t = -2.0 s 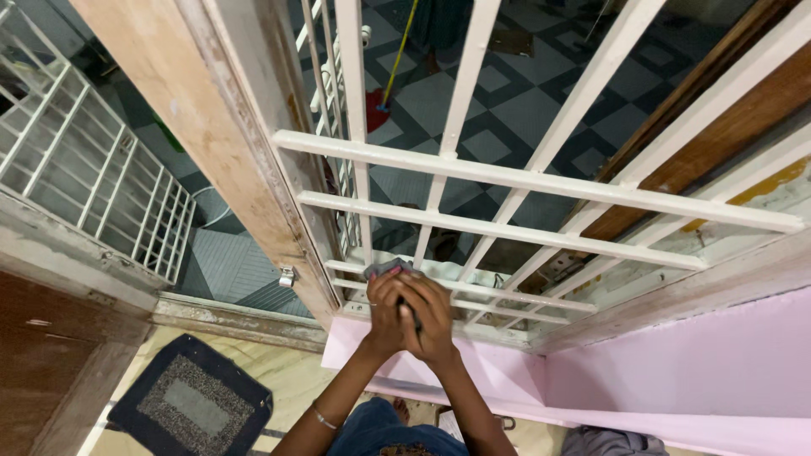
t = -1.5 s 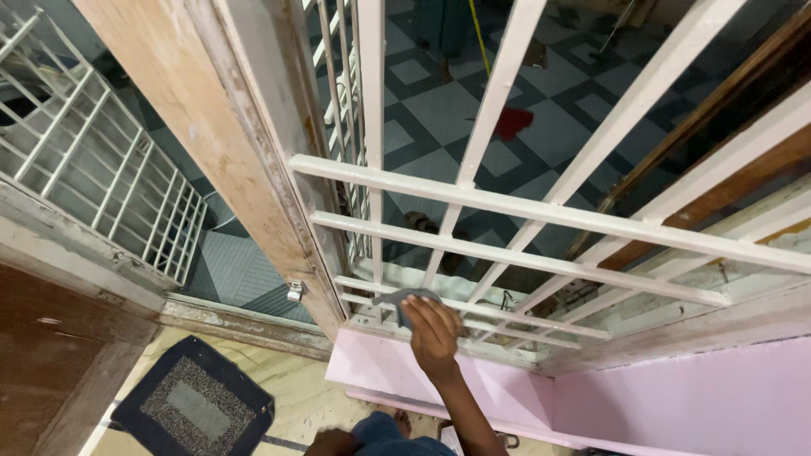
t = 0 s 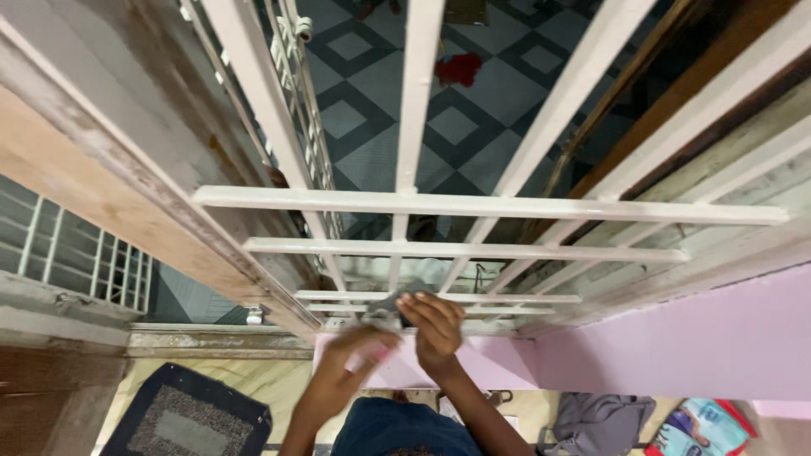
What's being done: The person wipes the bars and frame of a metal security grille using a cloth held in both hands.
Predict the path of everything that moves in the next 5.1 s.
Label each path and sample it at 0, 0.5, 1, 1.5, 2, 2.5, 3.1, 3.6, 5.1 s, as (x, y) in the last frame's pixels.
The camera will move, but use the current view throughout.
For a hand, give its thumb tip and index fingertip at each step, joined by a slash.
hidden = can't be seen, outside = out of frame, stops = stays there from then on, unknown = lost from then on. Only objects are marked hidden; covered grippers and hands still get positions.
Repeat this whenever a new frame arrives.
grey cleaning cloth: (397, 305) (466, 310) (511, 306) (477, 309) (388, 313) (530, 318) (440, 319) (524, 320) (466, 318)
left hand: (380, 359)/(389, 349) (340, 286)/(337, 289) (346, 285)/(341, 291) (345, 285)/(337, 294) (343, 293)/(332, 294) stops
right hand: (416, 309)/(401, 301) (491, 305)/(475, 303) (525, 299)/(520, 299) (484, 301)/(483, 303) (406, 313)/(401, 308) (546, 315)/(547, 308) (459, 314)/(458, 314) (552, 317)/(549, 312) (485, 317)/(482, 311)

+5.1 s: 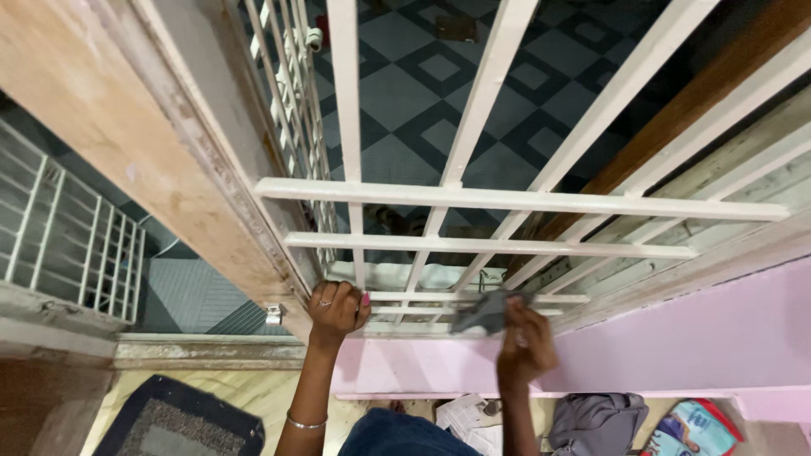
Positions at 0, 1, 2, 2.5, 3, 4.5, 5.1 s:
grey cleaning cloth: (487, 312) (436, 309) (484, 309) (508, 309) (371, 307) (352, 298) (370, 288)
left hand: (363, 290)/(355, 295) (361, 293)/(354, 296) (361, 292)/(353, 299) (360, 293)/(352, 298) (363, 298)/(353, 295) (362, 312)/(359, 295) (384, 294)/(361, 278)
right hand: (505, 310)/(503, 304) (451, 311)/(450, 302) (509, 306)/(508, 302) (530, 306)/(533, 297) (383, 309)/(379, 297) (391, 312)/(387, 302) (434, 287)/(420, 281)

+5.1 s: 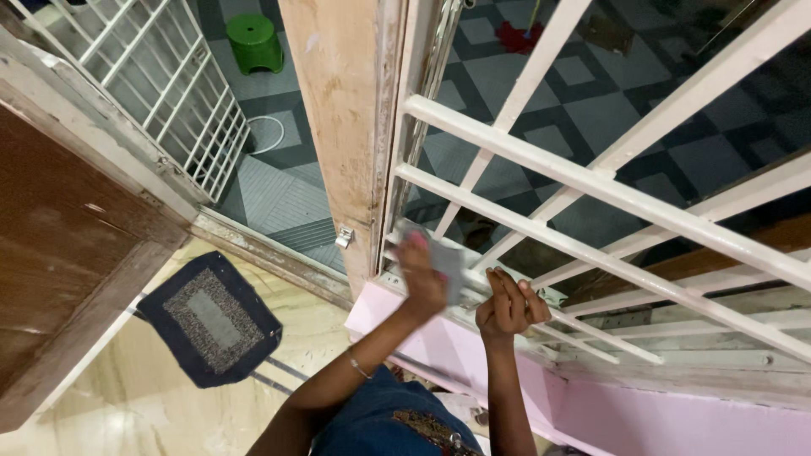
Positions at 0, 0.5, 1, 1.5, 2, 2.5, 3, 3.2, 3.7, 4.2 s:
grey cleaning cloth: (435, 260) (416, 252) (453, 271) (423, 244) (410, 263) (402, 262) (394, 268) (405, 264) (434, 300) (479, 328)
left hand: (444, 271)/(432, 247) (423, 262)/(417, 241) (459, 299)/(433, 252) (438, 269)/(420, 230) (423, 278)/(411, 254) (429, 276)/(412, 248) (393, 277)/(403, 263) (396, 276)/(400, 274) (424, 326)/(432, 311) (443, 268)/(451, 245)
right hand: (504, 284)/(491, 272) (506, 284)/(492, 271) (509, 292)/(493, 272) (511, 290)/(494, 271) (508, 290)/(492, 271) (506, 290)/(493, 273) (500, 300)/(494, 284) (471, 313)/(471, 303) (429, 311)/(442, 283) (497, 329)/(490, 305)

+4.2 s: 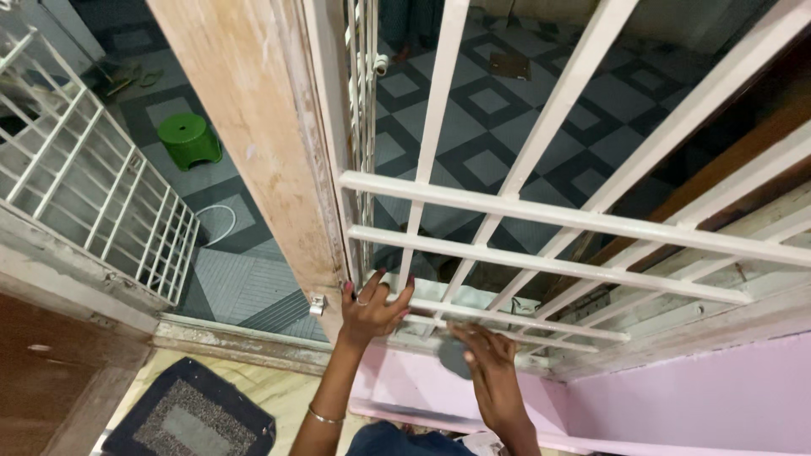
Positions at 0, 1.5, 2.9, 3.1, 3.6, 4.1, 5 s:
grey cleaning cloth: (457, 353) (421, 314) (446, 329) (434, 343) (421, 321) (410, 344) (451, 333)
left hand: (412, 305)/(413, 282) (405, 309)/(405, 284) (398, 303)/(406, 281) (403, 302)/(409, 279) (403, 305)/(407, 276) (400, 304)/(405, 276) (393, 310)/(397, 283)
right hand: (473, 349)/(461, 328) (407, 331)/(406, 306) (452, 354)/(435, 326) (456, 354)/(443, 334) (416, 328)/(410, 310) (433, 369)/(406, 344) (459, 357)/(438, 331)

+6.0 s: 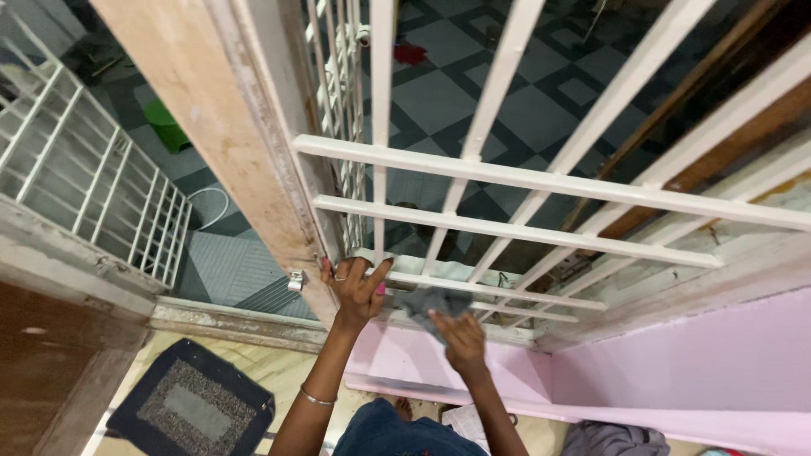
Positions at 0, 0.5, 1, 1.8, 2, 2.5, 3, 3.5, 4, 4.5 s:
grey cleaning cloth: (435, 308) (649, 377) (594, 306) (631, 338) (585, 298) (600, 298) (469, 309) (580, 311) (451, 309) (555, 335)
right hand: (458, 329)/(435, 309) (649, 406)/(656, 406) (562, 323)/(560, 299) (637, 347)/(678, 367) (577, 294)/(607, 309) (596, 301)/(601, 294) (470, 313)/(462, 308) (555, 317)/(564, 309) (435, 328)/(426, 313) (582, 362)/(596, 349)

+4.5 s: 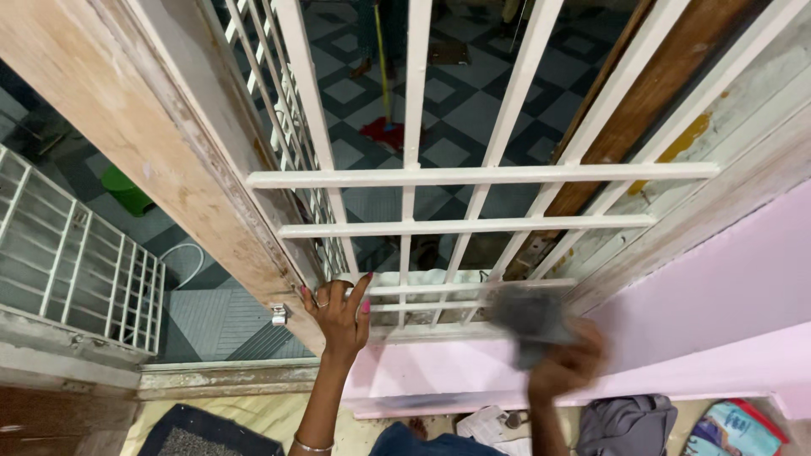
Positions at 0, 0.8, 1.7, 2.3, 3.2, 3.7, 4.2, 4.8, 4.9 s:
grey cleaning cloth: (532, 320) (504, 289) (403, 300) (472, 298) (355, 301) (400, 316) (465, 307) (379, 303) (374, 304)
left hand: (366, 303)/(368, 275) (365, 301)/(366, 278) (367, 298)/(369, 279) (362, 295)/(367, 276) (363, 331)/(356, 302) (400, 326)/(380, 306) (471, 325)/(471, 320) (384, 328)/(384, 323) (367, 331)/(367, 323)
right hand: (562, 341)/(571, 326) (487, 304)/(499, 292) (428, 317)/(424, 296) (486, 305)/(488, 287) (368, 321)/(366, 300) (400, 318)/(387, 300) (522, 306)/(524, 311) (463, 303)/(495, 283) (466, 304)/(497, 286)

